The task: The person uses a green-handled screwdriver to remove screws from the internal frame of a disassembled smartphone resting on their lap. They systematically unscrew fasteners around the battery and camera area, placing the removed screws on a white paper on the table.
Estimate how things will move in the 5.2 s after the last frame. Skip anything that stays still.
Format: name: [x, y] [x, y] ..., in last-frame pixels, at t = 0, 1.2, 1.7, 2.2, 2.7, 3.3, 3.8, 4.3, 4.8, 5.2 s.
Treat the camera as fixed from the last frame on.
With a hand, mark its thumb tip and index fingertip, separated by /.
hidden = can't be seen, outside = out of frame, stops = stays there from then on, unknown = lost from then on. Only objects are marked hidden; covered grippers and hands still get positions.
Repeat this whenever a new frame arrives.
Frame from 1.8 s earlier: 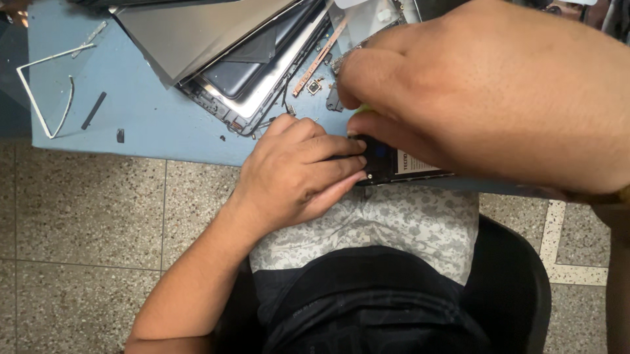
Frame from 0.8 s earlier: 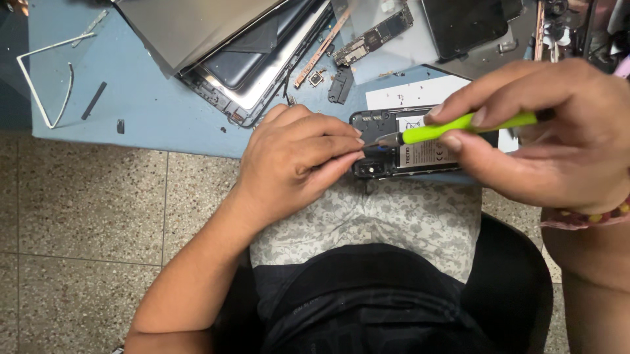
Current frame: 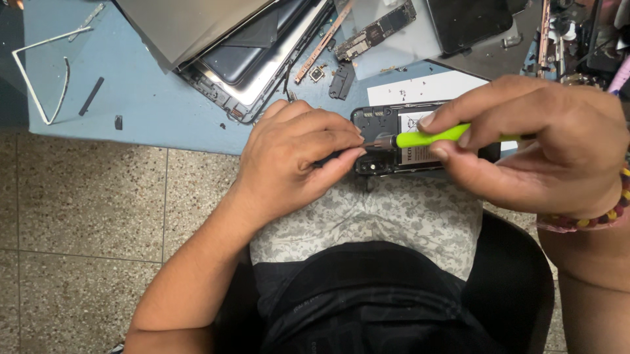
green-handled screwdriver: [455, 135] [428, 121] [418, 123] [382, 117] [384, 125] [469, 63] [489, 58] [483, 76] [468, 105] [459, 118]
left hand: [358, 157]/[356, 144] [363, 166]/[356, 154] [362, 166]/[356, 153] [359, 164]/[352, 151] [357, 162]/[352, 149] [361, 159]/[353, 148] [360, 156]/[353, 145] [357, 148]/[355, 126] [358, 151]/[361, 131] [355, 149]/[355, 134]
right hand: [440, 150]/[477, 136] [425, 138]/[447, 123] [413, 150]/[418, 117] [377, 145]/[384, 102] [382, 150]/[383, 120] [444, 91]/[451, 42] [471, 71]/[505, 28] [463, 90]/[498, 41] [454, 120]/[490, 72] [446, 134]/[477, 99]

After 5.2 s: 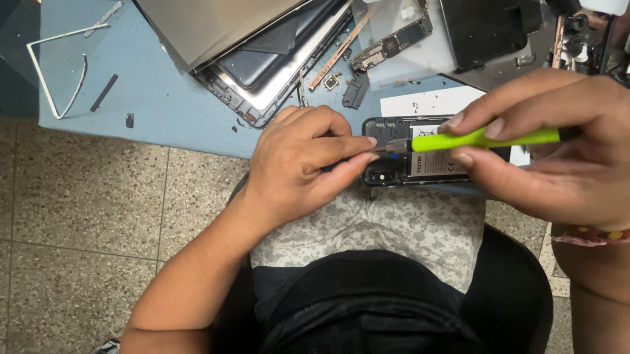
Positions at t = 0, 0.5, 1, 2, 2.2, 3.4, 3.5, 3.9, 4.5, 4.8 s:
green-handled screwdriver: [478, 139] [467, 149] [491, 113] [476, 102] [472, 102] [505, 84] [499, 84] [505, 89] [484, 127] [484, 127]
left hand: [370, 163]/[370, 148] [372, 164]/[370, 140] [375, 165]/[369, 149] [375, 163]/[369, 150] [376, 164]/[369, 150] [374, 161]/[367, 150] [374, 162]/[367, 150] [375, 157]/[370, 139] [375, 154]/[376, 136] [374, 153]/[375, 138]
right hand: [464, 153]/[499, 122] [465, 166]/[485, 146] [485, 129]/[505, 90] [454, 133]/[459, 91] [455, 134]/[459, 91] [489, 101]/[508, 57] [480, 97]/[501, 60] [486, 105]/[509, 66] [463, 143]/[486, 108] [468, 147]/[489, 118]

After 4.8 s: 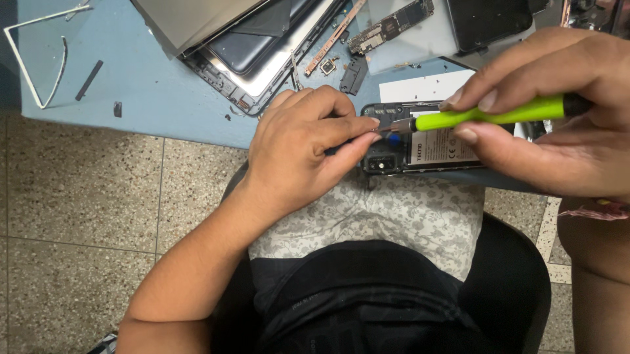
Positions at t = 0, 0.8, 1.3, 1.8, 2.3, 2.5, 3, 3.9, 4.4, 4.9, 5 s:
green-handled screwdriver: [484, 114] [480, 121] [479, 121] [481, 125] [520, 101] [530, 98] [517, 97] [512, 105] [511, 113] [485, 148] [478, 148]
left hand: [372, 143]/[372, 127] [368, 145]/[370, 129] [369, 145]/[370, 129] [370, 144]/[370, 129] [389, 114]/[385, 102] [400, 103]/[394, 94] [399, 126]/[398, 100] [397, 123]/[394, 113] [388, 120]/[389, 105] stops
right hand: [467, 135]/[490, 104] [465, 142]/[487, 119] [468, 142]/[485, 124] [479, 151]/[493, 138] [488, 106]/[495, 79] [507, 120]/[522, 99] [508, 109]/[537, 83] [496, 129]/[519, 100] [491, 132]/[509, 109] [460, 164]/[482, 135] [459, 165]/[480, 134]

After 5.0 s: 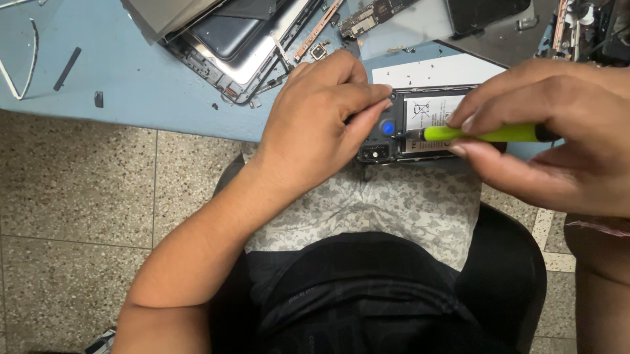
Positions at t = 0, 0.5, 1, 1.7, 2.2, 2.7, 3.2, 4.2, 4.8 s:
green-handled screwdriver: [477, 133] [467, 137] [421, 138] [422, 136] [423, 134] [447, 133] [451, 146] [456, 135] [456, 135]
right hand: [457, 151]/[480, 118] [447, 165]/[457, 137] [440, 171]/[443, 137] [443, 186]/[428, 151] [441, 163]/[445, 130] [440, 165]/[439, 120] [448, 175]/[435, 135] [440, 160]/[445, 123] [441, 162]/[444, 119]

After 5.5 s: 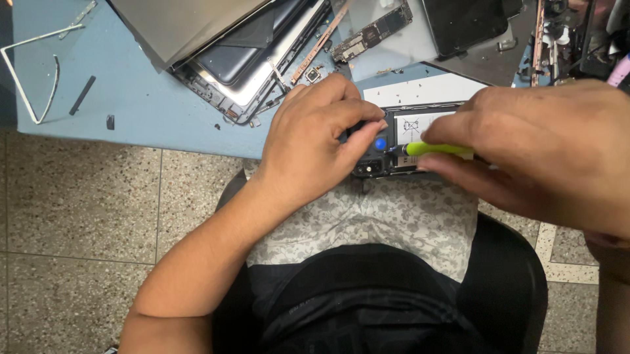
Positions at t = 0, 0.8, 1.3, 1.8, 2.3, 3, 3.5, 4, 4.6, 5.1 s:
green-handled screwdriver: [443, 148] [460, 126] [467, 124] [467, 130] [467, 131] [573, 127] [580, 135] [576, 142] [558, 156] [550, 155]
right hand: [433, 176]/[428, 138] [473, 161]/[478, 153] [474, 169]/[480, 162] [460, 168]/[474, 165] [468, 171]/[479, 167] [556, 145]/[560, 116] [574, 160]/[585, 137] [572, 162]/[578, 148] [559, 182]/[568, 178] [551, 180]/[555, 173]

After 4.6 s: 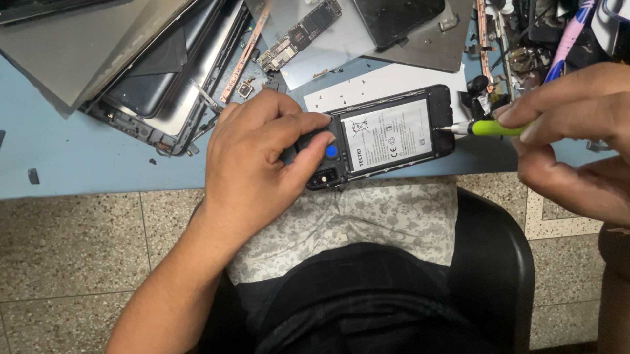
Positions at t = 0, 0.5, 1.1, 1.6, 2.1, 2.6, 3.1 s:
green-handled screwdriver: [520, 129] [514, 128] [514, 123] [512, 114] [511, 124] stops
right hand: [524, 156]/[533, 152] [517, 155]/[521, 146] [494, 143]/[506, 122] [497, 139]/[506, 114] [487, 127]/[495, 114] [495, 149]/[499, 132] [484, 150]/[495, 117]

